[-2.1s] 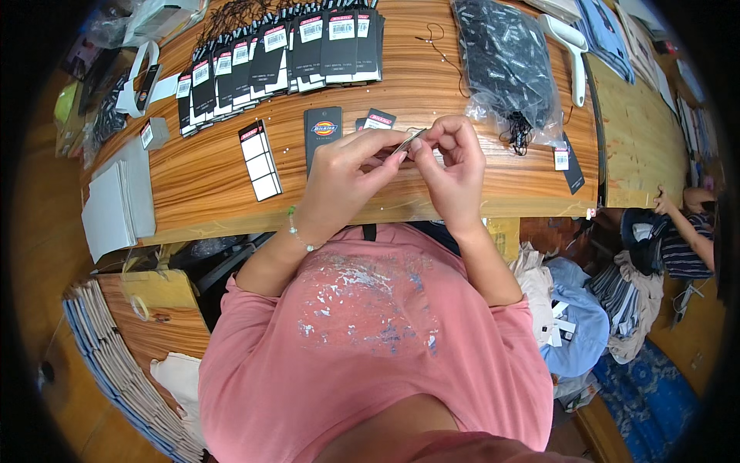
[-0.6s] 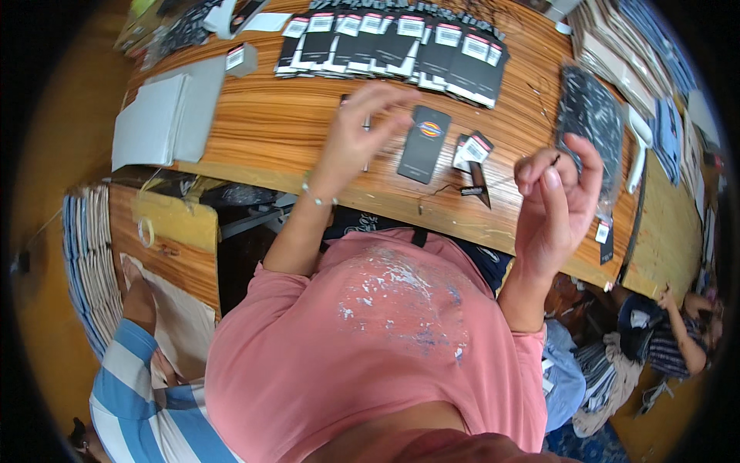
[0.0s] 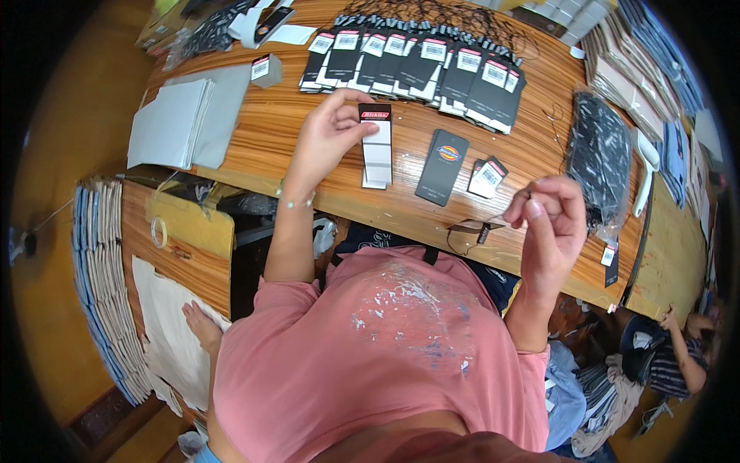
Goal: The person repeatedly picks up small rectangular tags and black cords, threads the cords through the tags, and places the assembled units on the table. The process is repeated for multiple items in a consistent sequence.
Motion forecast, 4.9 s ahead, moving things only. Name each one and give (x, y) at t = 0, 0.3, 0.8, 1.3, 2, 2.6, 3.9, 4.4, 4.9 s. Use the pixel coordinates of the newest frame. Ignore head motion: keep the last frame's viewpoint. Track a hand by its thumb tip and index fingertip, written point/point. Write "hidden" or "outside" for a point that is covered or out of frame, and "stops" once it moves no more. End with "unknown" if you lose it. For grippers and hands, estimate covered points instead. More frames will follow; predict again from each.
black hang tag with barcode label: (472, 228) (485, 221) (525, 236) (524, 229) (479, 222) (505, 198) (512, 213) (510, 192) (520, 188)
black cord with plastic seal: (495, 222) (504, 208) (557, 208) (552, 206) (528, 190) (541, 187) (559, 182) stops
narrow white tag with black header: (376, 144) (494, 181) (543, 207) (539, 201) (514, 172) (509, 181) (535, 182) (526, 174) (514, 185)
left hand: (378, 130)/(371, 102) (489, 183)/(492, 147) (536, 215)/(557, 197) (532, 207)/(551, 192) (503, 200)/(524, 198) (490, 173)/(501, 173) (510, 202)/(513, 180) (504, 179)/(512, 164) (507, 173)/(517, 159)
right hand: (531, 204)/(536, 184) (522, 199)/(534, 189) (555, 214)/(571, 213) (552, 202)/(571, 194) (543, 187)/(534, 180) (593, 190)/(582, 180) (631, 198)/(625, 184) (622, 199)/(625, 178) (609, 201)/(618, 180)

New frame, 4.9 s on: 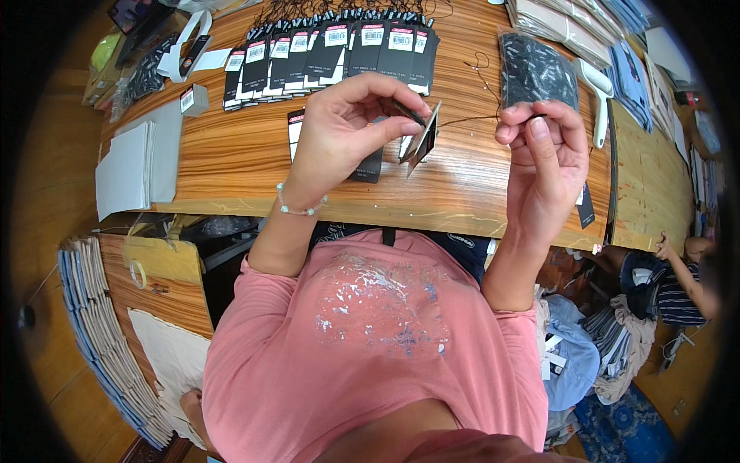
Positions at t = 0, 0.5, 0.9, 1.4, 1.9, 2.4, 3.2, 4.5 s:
black hang tag with barcode label: (423, 139) (424, 143) (423, 148) (420, 148) (421, 159) (426, 173) (444, 164) (438, 156)
black cord with plastic seal: (465, 120) (444, 144) (431, 127) (439, 125) (440, 138) (443, 147) (450, 137) (493, 107)
left hand: (411, 129)/(413, 110) (406, 143)/(414, 130) (409, 120)/(419, 108) (421, 127)/(424, 109) (420, 135)/(439, 122) (425, 145)/(441, 133) (443, 143)/(452, 123) (453, 139)/(457, 97)
right hand: (535, 124)/(539, 97) (485, 128)/(478, 116) (459, 129)/(456, 124) (454, 141)/(459, 132) (448, 148)/(463, 130) (448, 159)/(475, 132) (473, 154)/(479, 124) (498, 101)/(485, 82)

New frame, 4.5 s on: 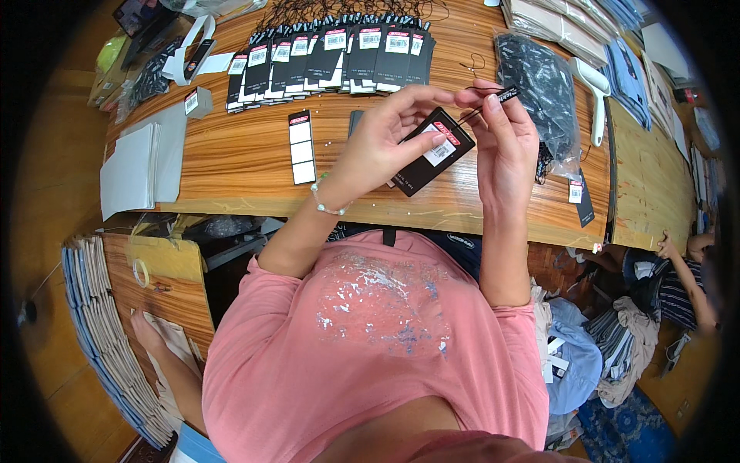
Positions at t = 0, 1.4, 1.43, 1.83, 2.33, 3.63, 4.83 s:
black hang tag with barcode label: (431, 152) (322, 55) stops
black cord with plastic seal: (486, 104) outside outside (349, 8) (345, 7) hidden hidden
black Dickies logo tag: (368, 157) (368, 157) (368, 157) (368, 157) (368, 157) (364, 152) (394, 158)
small barcode tag: hidden (417, 141) (417, 141) (417, 141) (417, 141) (421, 152) (424, 164)
left hand: (448, 137)/(450, 96) (322, 37)/(320, 27) (322, 38)/(320, 28) (303, 58)/(298, 34) (287, 130)/(282, 109) (356, 153)/(352, 114) (387, 150)/(385, 119)
right hand: (490, 98)/(477, 81) outside outside outside outside (426, 152)/(426, 136) (431, 163)/(442, 153)

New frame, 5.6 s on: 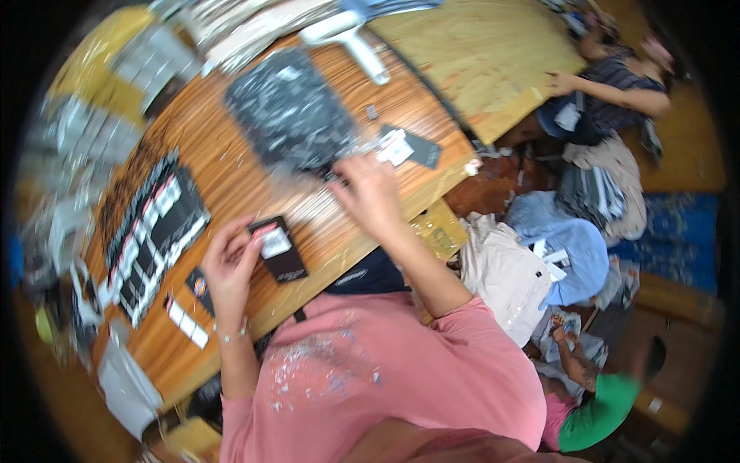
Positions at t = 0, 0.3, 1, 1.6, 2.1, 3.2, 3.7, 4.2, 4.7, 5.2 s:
black Dickies logo tag: (281, 253) (276, 255) (253, 278) (253, 293) (272, 301) (270, 295) (266, 297) (232, 268) (214, 257) (222, 259)
small barcode tag: (272, 237) (265, 238) (241, 264) (239, 278) (254, 290) (255, 290) (248, 294) (216, 265) (201, 257) (208, 259)
black cord with plastic seal: hidden (334, 171) (322, 134) (325, 68) (285, 161) (265, 228) (264, 223) (264, 209) (263, 254) (257, 256)
left hand: (258, 240)/(248, 218) (251, 239)/(241, 217) (230, 265)/(219, 245) (233, 276)/(223, 253) (255, 276)/(247, 248) (258, 274)/(255, 251) (253, 276)/(249, 253) (225, 249)/(214, 230) (212, 242)/(192, 219) (219, 245)/(206, 226)
right hand: (334, 185)/(342, 175) (336, 181)/(340, 174) (333, 121)/(330, 112) (344, 55)/(339, 48) (295, 154)/(286, 148) (314, 184)/(287, 170) (324, 198)/(290, 164) (280, 198)/(273, 192) (245, 225)/(248, 223) (232, 230)/(241, 232)

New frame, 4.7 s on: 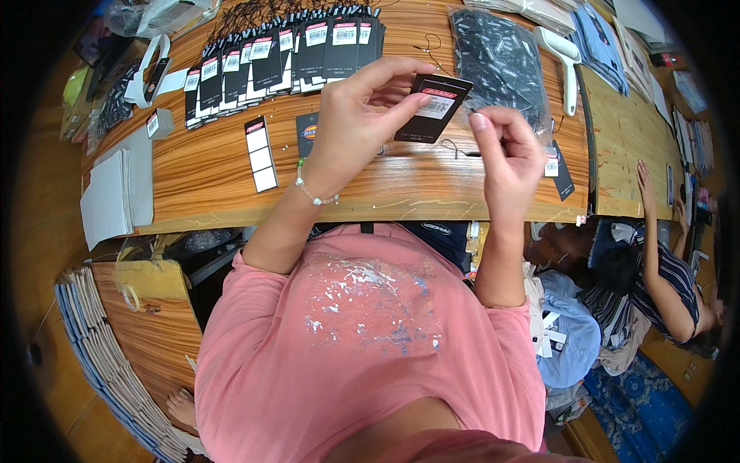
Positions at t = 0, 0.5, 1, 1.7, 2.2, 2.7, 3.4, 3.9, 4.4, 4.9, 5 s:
black Dickies logo tag: (430, 113) (432, 122) (445, 103) (440, 108) (449, 116) (440, 111) (422, 147) (427, 124) (419, 123) (404, 99) (407, 100)
small barcode tag: (436, 102) (438, 109) (441, 107) hidden hidden hidden (431, 135) hidden hidden hidden hidden
black cord with plastic seal: (465, 152) (452, 149) (439, 146) (430, 147) (428, 164) (420, 147) stops
left hand: (425, 101)/(428, 67) (427, 109)/(431, 84) (424, 119)/(434, 95) (423, 123)/(431, 103) (424, 135)/(434, 113) (419, 124)/(427, 104) (422, 133)/(426, 113) (415, 131)/(426, 114) (410, 148)/(427, 139) (404, 136)/(423, 130) (403, 135)/(422, 131)
right hand: (474, 118)/(475, 119) (454, 110)/(459, 118) (448, 112)/(451, 121) (443, 113)/(442, 121) (453, 118)/(449, 127) (444, 126)/(437, 120) (441, 131)/(445, 116) (439, 126)/(436, 109) (459, 109)/(453, 107) (442, 117)/(439, 121) (449, 108)/(444, 112)

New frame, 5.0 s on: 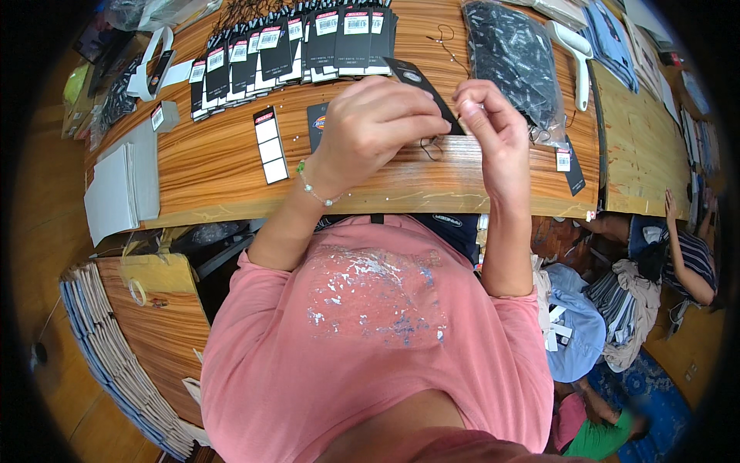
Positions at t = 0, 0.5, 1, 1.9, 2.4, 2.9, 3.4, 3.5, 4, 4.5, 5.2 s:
black Dickies logo tag: (424, 91) (425, 134) (447, 129) (434, 132) (439, 127) (449, 136) (454, 138) (454, 142) (447, 139) (431, 133) (445, 129)
black cord with plastic seal: (435, 144) (468, 103) (471, 125) (459, 130) (460, 128) (459, 120) (457, 125) (443, 147) (460, 123) (465, 117) (472, 107)
narrow white tag with black header: (271, 146) (271, 146) (267, 146) (262, 145) (257, 143) (439, 111) (458, 113) (460, 112) (474, 104) (413, 35) (440, 59)
left hand: (420, 126)/(440, 123) (423, 124)/(430, 106) (266, 123)/(258, 102) (257, 132)/(243, 117) (253, 132)/(241, 112) (434, 110)/(436, 81) (445, 123)/(454, 98) (446, 123)/(455, 101) (436, 119)/(456, 106) (415, 107)/(449, 102) (431, 107)/(455, 102)
right hand: (467, 100)/(461, 104) (527, 84)/(522, 66) (522, 115)/(527, 100) (489, 107)/(491, 91) (487, 111)/(490, 94) (465, 111)/(477, 107) (472, 113)/(489, 113) (474, 112)/(492, 109) (476, 108)/(489, 94) (469, 94)/(462, 90) (496, 89)/(491, 84)

